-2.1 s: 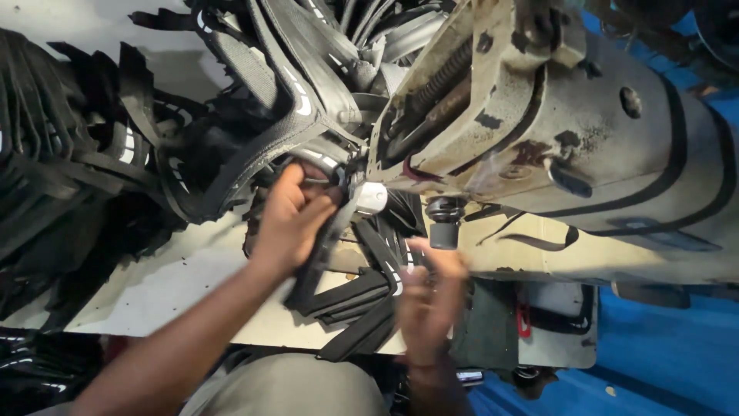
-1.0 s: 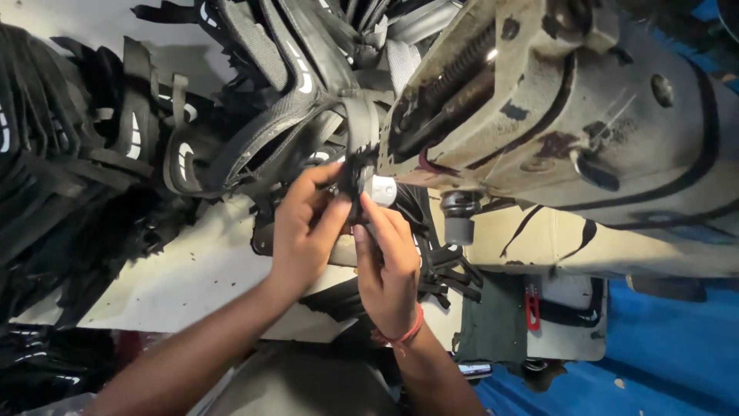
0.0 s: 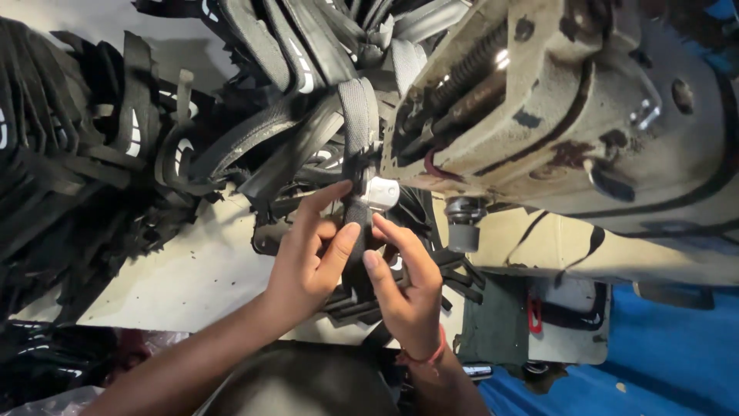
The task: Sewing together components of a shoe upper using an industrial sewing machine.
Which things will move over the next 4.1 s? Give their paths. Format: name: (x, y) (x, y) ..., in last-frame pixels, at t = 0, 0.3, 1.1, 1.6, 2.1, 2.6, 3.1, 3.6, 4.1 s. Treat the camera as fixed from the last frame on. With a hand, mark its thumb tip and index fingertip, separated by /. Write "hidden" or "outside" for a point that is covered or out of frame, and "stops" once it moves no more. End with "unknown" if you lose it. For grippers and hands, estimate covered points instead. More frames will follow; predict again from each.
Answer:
black shoe strap with white logo: (356, 260) (347, 269) (343, 236) (353, 169) (347, 177) (345, 167) (340, 173) (348, 170) (354, 147)
sewing machine lever: (674, 295) (674, 295) (674, 295) (674, 295) (674, 295) (638, 292) (668, 297) stops
left hand: (351, 231)/(345, 188) (347, 214)/(344, 183) (327, 265)/(330, 222) (335, 185)/(345, 157) (348, 200)/(337, 181) (338, 189)/(348, 169) (338, 187)/(340, 162) (333, 252)/(325, 239) (335, 230)/(335, 203)
right hand: (369, 256)/(377, 219) (361, 245)/(367, 206) (360, 241)/(365, 201) (364, 230)/(365, 198) (388, 238)/(389, 204) (578, 280)/(611, 273) (467, 271)/(484, 246) (355, 238)/(364, 195) (360, 239)/(361, 201)

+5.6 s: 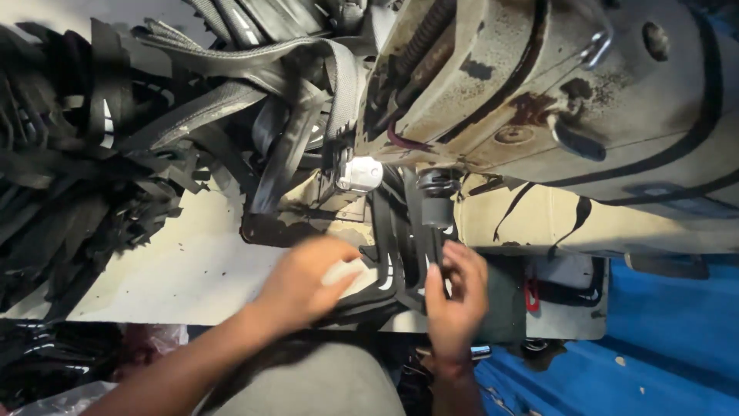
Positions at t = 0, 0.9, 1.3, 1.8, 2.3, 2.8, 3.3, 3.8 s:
black shoe strap with white logo: (385, 275) (334, 240) (325, 243) (323, 226) (323, 183) (324, 156) (333, 153) (338, 159)
sewing machine lever: (667, 265) (667, 265) (667, 265) (667, 265) (667, 265) (667, 265) (662, 248) (640, 257)
left hand: (347, 263)/(342, 247) (323, 218)/(320, 175) (322, 191)/(320, 152) (316, 260)/(313, 222) (315, 206)/(322, 157) (325, 173)/(322, 159) (330, 159)/(328, 147) (324, 174)/(320, 157)
right hand: (430, 267)/(443, 250) (350, 247)/(354, 208) (342, 218)/(344, 178) (338, 219)/(342, 175) (340, 212)/(342, 172) (354, 200)/(349, 164) (573, 254)/(592, 245) (567, 241)/(607, 239)

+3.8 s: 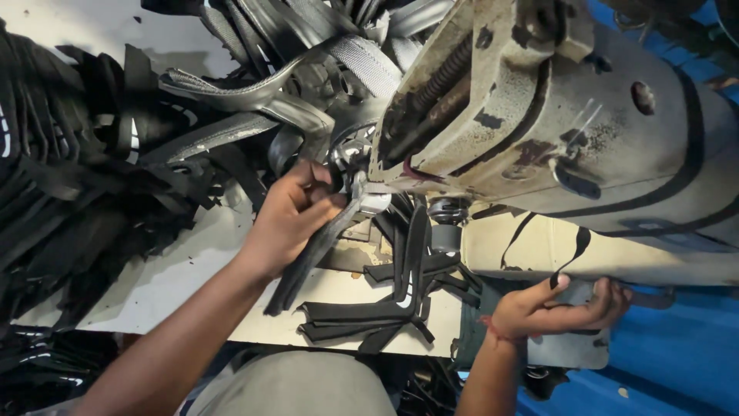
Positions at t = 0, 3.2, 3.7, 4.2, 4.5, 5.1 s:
black shoe strap with white logo: (349, 191) (340, 195) (339, 179) (335, 185) (333, 192) (340, 165)
sewing machine lever: (637, 298) (653, 294) stops
left hand: (334, 202)/(332, 186) (340, 206)/(344, 218) (331, 195)/(340, 195) (333, 206)/(330, 185) (338, 232)/(333, 205) (327, 268)/(323, 231)
right hand: (566, 278)/(606, 278) (727, 333)/outside (442, 286)/(440, 274) (369, 256)/(375, 218) (352, 237)/(357, 202) (352, 246)/(353, 208)

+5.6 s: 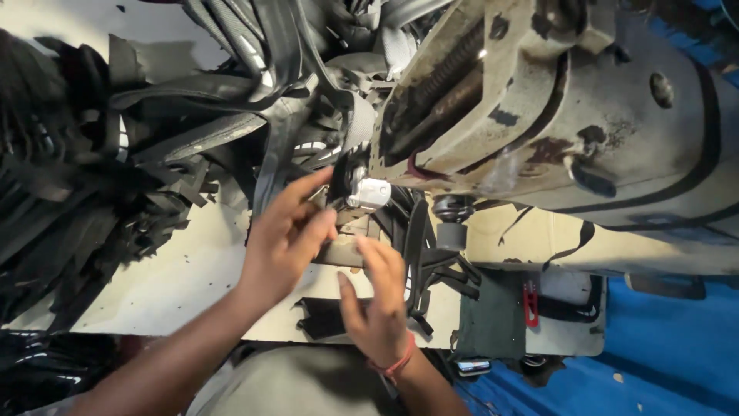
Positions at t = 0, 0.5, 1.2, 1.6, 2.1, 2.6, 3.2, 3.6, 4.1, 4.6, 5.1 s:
black shoe strap with white logo: (323, 314) (352, 260) (337, 266) (334, 249) (337, 187) (341, 188) (338, 164) (341, 187) (344, 191) (340, 179) (341, 154)
sewing machine lever: (665, 285) (665, 285) (665, 285) (665, 285) (665, 285) (665, 285) (661, 282) (646, 280) (668, 291) stops
left hand: (329, 218)/(327, 174) (348, 242)/(353, 212) (337, 213)/(328, 175) (324, 272)/(323, 230) (326, 208)/(334, 163) (343, 200)/(328, 189) (342, 177)/(345, 162) (338, 203)/(331, 189) (347, 201)/(331, 192) (337, 256)/(329, 255) (334, 225)/(329, 191)
right hand: (336, 276)/(355, 233) (353, 270)/(367, 238) (354, 237)/(356, 198) (351, 236)/(358, 196) (349, 235)/(352, 199) (366, 226)/(365, 187) (601, 266)/(631, 261) (578, 266)/(617, 261) (364, 254)/(378, 210) (357, 239)/(358, 199) (354, 240)/(355, 202)

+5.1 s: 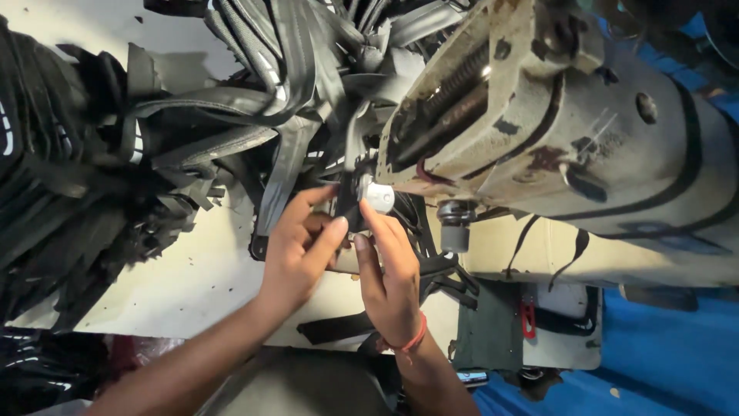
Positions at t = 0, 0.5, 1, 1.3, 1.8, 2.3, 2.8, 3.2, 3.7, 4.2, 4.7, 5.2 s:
black shoe strap with white logo: (353, 156) (348, 97) (348, 97) (348, 97) (348, 97) (348, 97) hidden hidden hidden hidden hidden hidden
black shoe strap with white logo: (337, 328) (384, 311) (394, 306) (374, 269) (349, 271) (345, 240) (350, 208) (350, 181) (351, 179) (354, 172) (346, 184) (345, 189)
sewing machine lever: (658, 297) (658, 297) (658, 297) (658, 297) (658, 297) (658, 297) (658, 297) (658, 297) (658, 297) (631, 291) (654, 294) (654, 294)
left hand: (341, 225)/(336, 192) (347, 268)/(346, 256) (363, 302)/(365, 283) (361, 256)/(370, 225) (347, 215)/(342, 191) (338, 258)/(333, 227) (335, 223)/(340, 176) (342, 187)/(359, 161) (345, 193)/(338, 182) (344, 192)/(348, 179) (341, 195)/(344, 173) (340, 221)/(333, 193)
right hand: (361, 239)/(364, 202) (399, 268)/(414, 237) (413, 280)/(420, 248) (366, 285)/(373, 262) (363, 240)/(367, 208) (358, 237)/(368, 196) (360, 239)/(365, 200) (371, 229)/(369, 199) (433, 265)/(443, 239) (567, 278)/(604, 276) (419, 277)/(428, 249) (357, 240)/(363, 202)

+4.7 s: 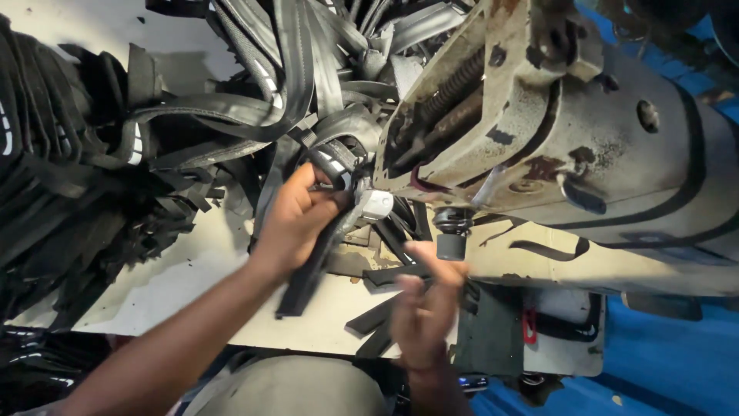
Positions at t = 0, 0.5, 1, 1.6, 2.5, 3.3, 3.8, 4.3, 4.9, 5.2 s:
black shoe strap with white logo: (344, 187) (342, 192) (351, 154) (348, 93) (348, 93) (348, 93) hidden hidden hidden hidden
black shoe strap with white logo: hidden hidden hidden (427, 263) (349, 282) (344, 248) (352, 192) (346, 193) (348, 183) (347, 179)
sewing machine lever: (661, 305) (661, 305) (661, 305) (661, 305) (661, 305) (661, 305) (661, 305) (661, 305) (661, 313) (647, 311)
left hand: (340, 197)/(343, 176) (339, 224)/(332, 196) (339, 238)/(341, 213) (351, 273)/(353, 256) (344, 223)/(343, 194) (331, 275)/(332, 236) (337, 203)/(346, 170) (335, 202)/(328, 186) (348, 203)/(346, 187) (347, 193)/(353, 171)
right hand: (418, 282)/(427, 253) (355, 244)/(361, 205) (360, 246)/(363, 209) (442, 232)/(461, 227) (361, 252)/(363, 218) (358, 249)/(366, 206) (358, 245)/(362, 209) (368, 244)/(368, 206) (596, 308)/(628, 301) (579, 286)/(609, 284)

